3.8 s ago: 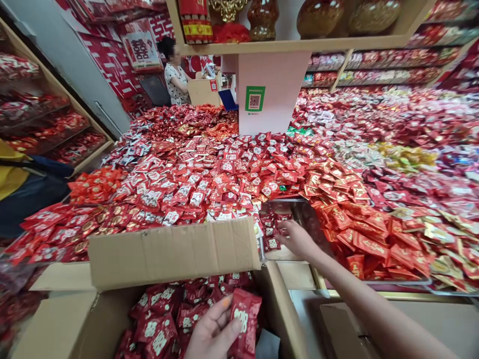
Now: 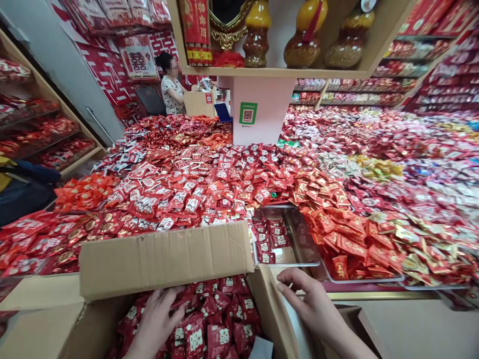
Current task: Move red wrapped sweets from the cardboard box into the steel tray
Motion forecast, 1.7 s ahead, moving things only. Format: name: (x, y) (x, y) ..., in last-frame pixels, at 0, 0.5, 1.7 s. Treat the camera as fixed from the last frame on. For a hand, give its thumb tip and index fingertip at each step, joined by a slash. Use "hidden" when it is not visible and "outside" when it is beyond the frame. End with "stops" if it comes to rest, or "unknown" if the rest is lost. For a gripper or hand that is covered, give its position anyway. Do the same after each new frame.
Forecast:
dark red wrapped sweet: hidden (230, 323) (265, 321)
dark red wrapped sweet: hidden (216, 302) (236, 316)
left hand: (178, 304)/(186, 295) (226, 313)/(219, 294) (239, 332)/(232, 308)
right hand: (279, 284)/(279, 287) (236, 341)/(232, 314) (269, 306)/(268, 300)

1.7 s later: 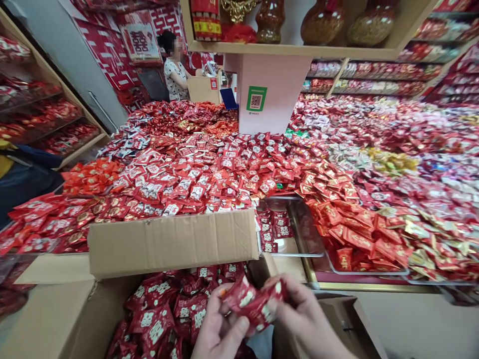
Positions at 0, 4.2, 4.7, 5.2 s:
right hand: (272, 290)/(271, 285) (284, 220)/(288, 218) unknown

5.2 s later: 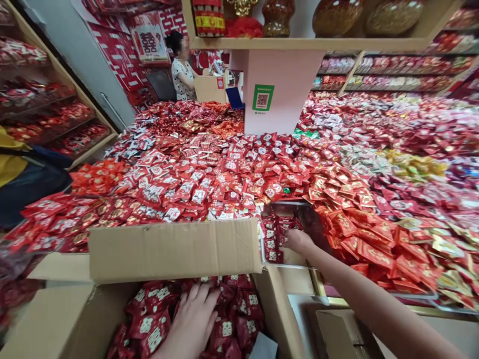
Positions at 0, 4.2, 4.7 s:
dark red wrapped sweet: hidden (286, 317) (265, 351)
handful of red wrapped sweets: hidden (243, 347) outside
left hand: (210, 310)/(221, 292) (253, 344)/(251, 315) (250, 351)/(246, 339)
right hand: (283, 242)/(287, 240) (318, 315)/(311, 334) outside

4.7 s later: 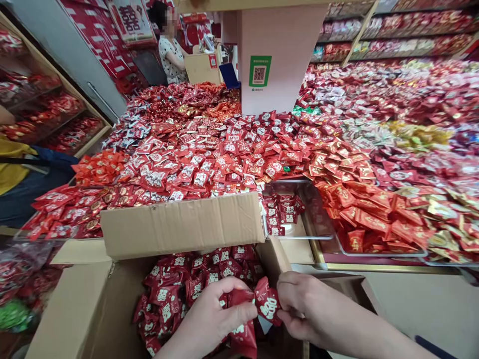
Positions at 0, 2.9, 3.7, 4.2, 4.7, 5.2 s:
handful of red wrapped sweets: (242, 324) hidden hidden (236, 295) (238, 300) (240, 307)
dark red wrapped sweet: hidden hidden hidden (242, 274) (262, 274) (258, 280)
right hand: (286, 312)/(292, 324) (286, 220)/(289, 217) (268, 226)/(269, 223) (279, 216)/(281, 219) (266, 282)/(263, 282) (290, 278)/(278, 281)

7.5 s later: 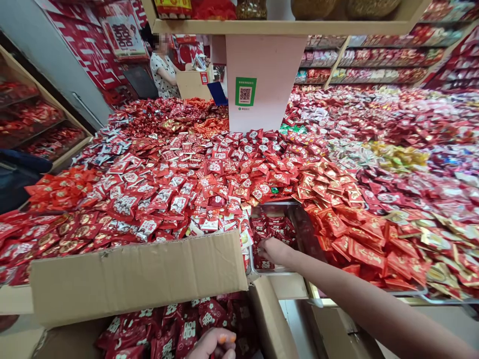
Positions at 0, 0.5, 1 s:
right hand: (260, 254)/(262, 253) (251, 251)/(253, 248) (289, 244)/(291, 248)

